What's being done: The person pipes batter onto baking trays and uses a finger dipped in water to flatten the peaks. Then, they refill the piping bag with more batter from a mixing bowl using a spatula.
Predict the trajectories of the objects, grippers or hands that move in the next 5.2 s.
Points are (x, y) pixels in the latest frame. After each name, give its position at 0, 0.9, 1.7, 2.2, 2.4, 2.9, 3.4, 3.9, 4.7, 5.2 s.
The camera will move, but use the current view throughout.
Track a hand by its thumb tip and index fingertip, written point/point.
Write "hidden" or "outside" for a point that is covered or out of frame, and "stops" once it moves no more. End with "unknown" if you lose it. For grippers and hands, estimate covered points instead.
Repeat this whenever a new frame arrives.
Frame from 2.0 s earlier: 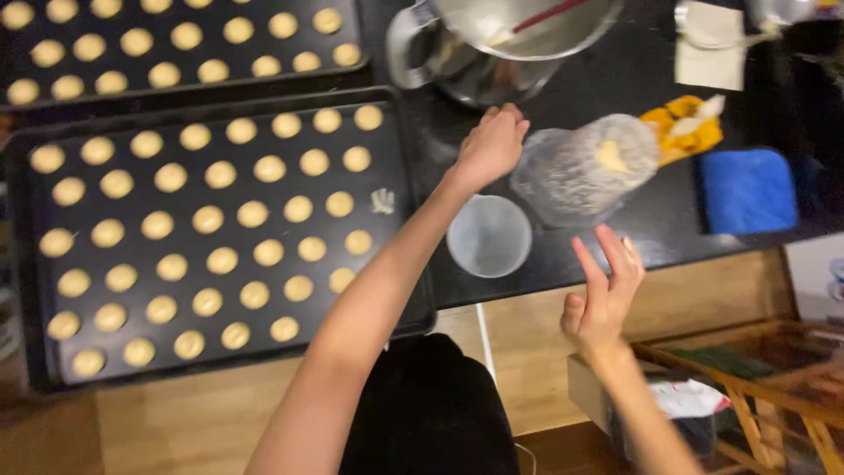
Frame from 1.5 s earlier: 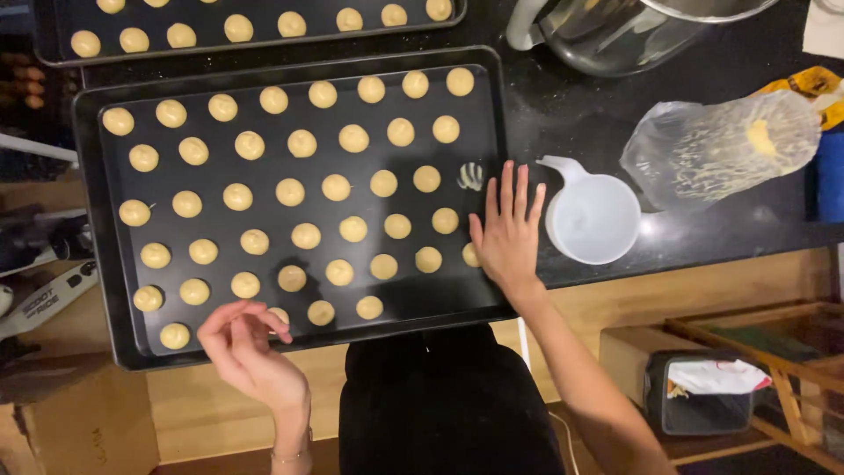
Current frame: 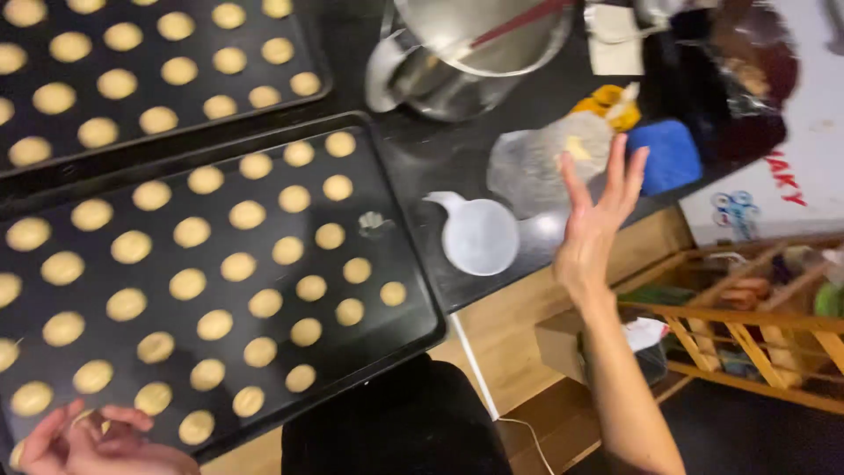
left hand: (80, 424)/(67, 410) (164, 436)/(162, 423) (148, 454)/(143, 439) (170, 451)/(152, 440) (181, 439)/(160, 429) (192, 423)/(175, 411) (200, 427)/(177, 419) (204, 432)/(188, 425) (193, 434)/(173, 417) (191, 430)/(173, 412)
right hand: (570, 207)/(586, 153) (567, 214)/(587, 177) (386, 257)/(394, 210) (383, 254)/(385, 210) (379, 255)/(379, 211) (387, 240)/(366, 230) (593, 195)/(611, 149) (603, 197)/(620, 152) (407, 249)/(399, 214) (387, 240)/(373, 209)

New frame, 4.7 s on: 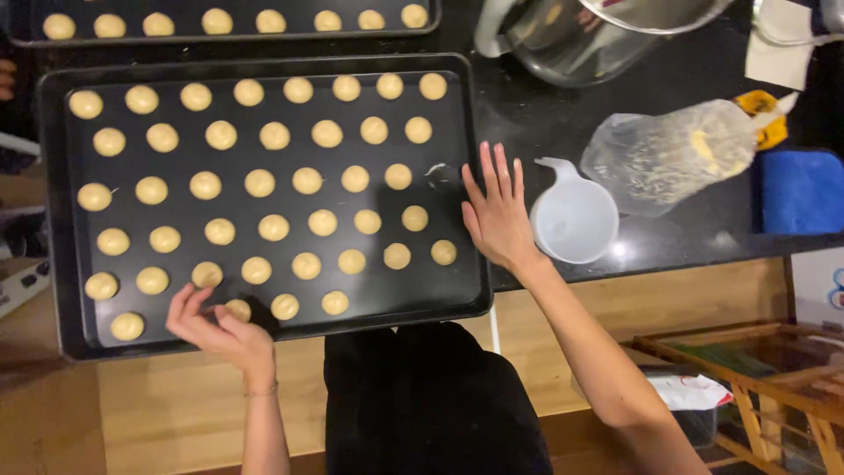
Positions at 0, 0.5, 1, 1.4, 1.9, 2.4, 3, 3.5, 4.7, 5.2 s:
right hand: (465, 207)/(467, 168) (447, 193)/(442, 158) (449, 195)/(430, 171) (480, 176)/(455, 172) (473, 193)/(462, 180) (455, 188)/(444, 174) (449, 194)/(435, 184) (706, 211)/(754, 166) (547, 215)/(557, 211) (566, 208)/(562, 203)

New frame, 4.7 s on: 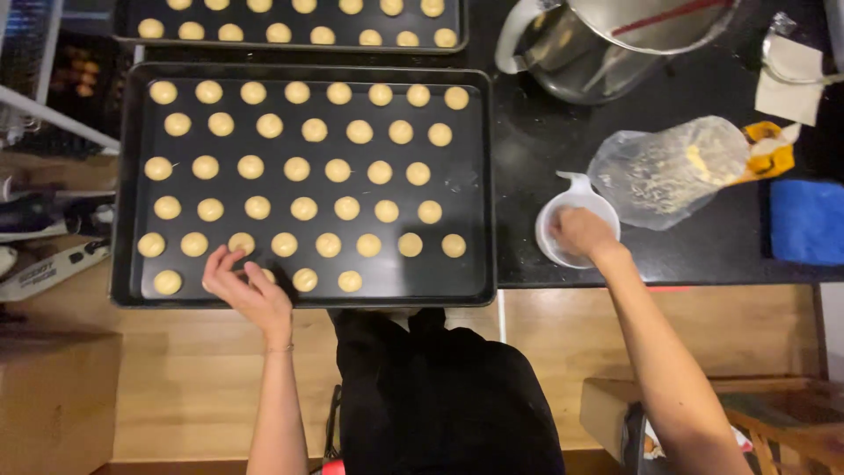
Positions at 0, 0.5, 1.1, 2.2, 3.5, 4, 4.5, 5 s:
left hand: (249, 263)/(238, 250) (243, 266)/(232, 253) (269, 297)/(274, 288) (255, 252)/(249, 242) (132, 236)/(133, 238) outside outside outside
right hand: (555, 224)/(565, 222) (573, 217)/(569, 213) (573, 213)/(578, 207) (503, 185)/(509, 168) (466, 164)/(474, 147) (94, 62)/(121, 45) outside outside

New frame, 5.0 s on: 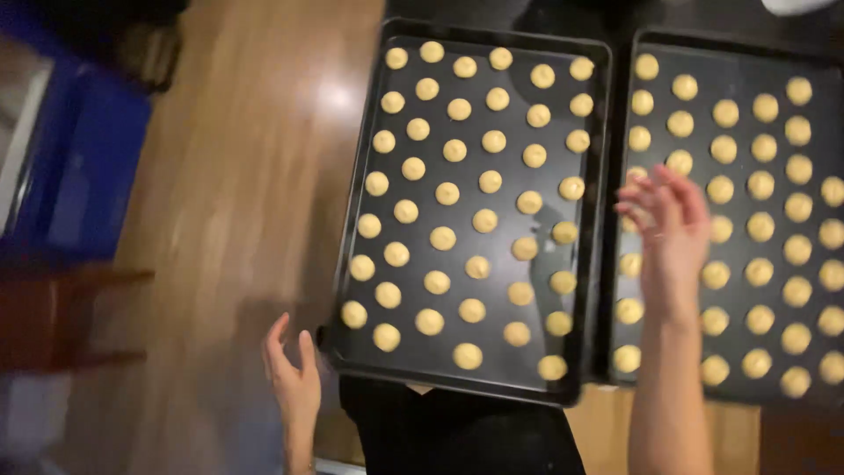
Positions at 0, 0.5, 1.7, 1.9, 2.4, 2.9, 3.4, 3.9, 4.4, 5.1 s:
left hand: (306, 335)/(286, 319) (283, 126)/(291, 114) (397, 128)/(411, 129) (394, 69)/(405, 76) outside outside (428, 1)/(437, 1) (427, 2)/(436, 2) (427, 1)/(436, 2) outside
right hand: (659, 192)/(655, 175) (523, 292)/(543, 284) (403, 387)/(418, 407) (385, 412)/(404, 424) (466, 255)/(479, 250) (415, 98)/(436, 107) (411, 74)/(429, 79) (434, 92)/(452, 99) (427, 145)/(446, 155) (393, 295)/(409, 309)

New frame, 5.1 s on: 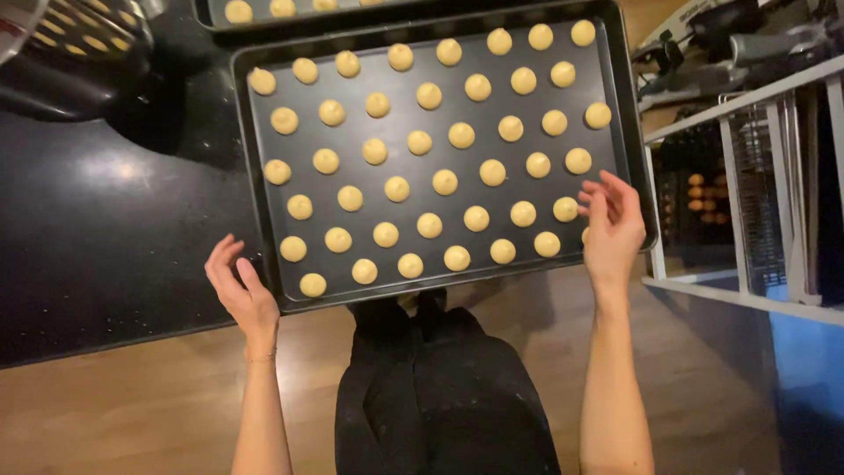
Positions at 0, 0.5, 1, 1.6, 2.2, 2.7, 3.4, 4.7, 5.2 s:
clear container lined with a piping bag: hidden hidden hidden hidden outside outside outside (109, 202) (109, 202)
left hand: (246, 259)/(243, 244) (298, 247)/(279, 226) (290, 255)/(277, 239) (253, 264)/(247, 253) outside outside (12, 15)/outside (147, 262)/(101, 238) outside
right hand: (598, 193)/(604, 174) (606, 190)/(609, 174) (478, 194)/(482, 165) (394, 178)/(391, 158) (415, 66)/(418, 52) (346, 44)/(354, 46) (383, 88)/(390, 77) (276, 105)/(272, 91) outside

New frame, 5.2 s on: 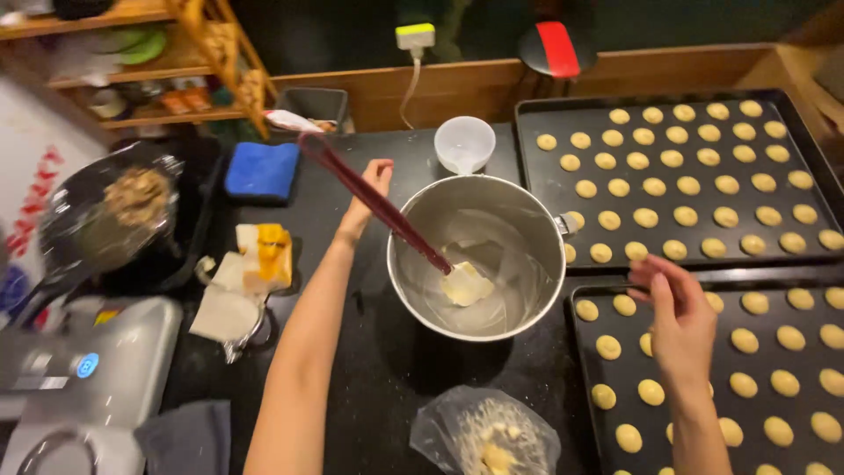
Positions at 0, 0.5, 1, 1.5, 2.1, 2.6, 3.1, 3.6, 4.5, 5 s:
translucent white measuring cup: (464, 144) (466, 149) (330, 221) outside outside outside outside outside outside outside
left hand: (401, 179)/(396, 171) (454, 161)/(466, 169) (305, 237)/(311, 232) outside outside outside outside outside outside outside
right hand: (661, 280)/(650, 263) (662, 285)/(656, 271) (803, 418)/(791, 394) outside outside outside outside outside outside outside

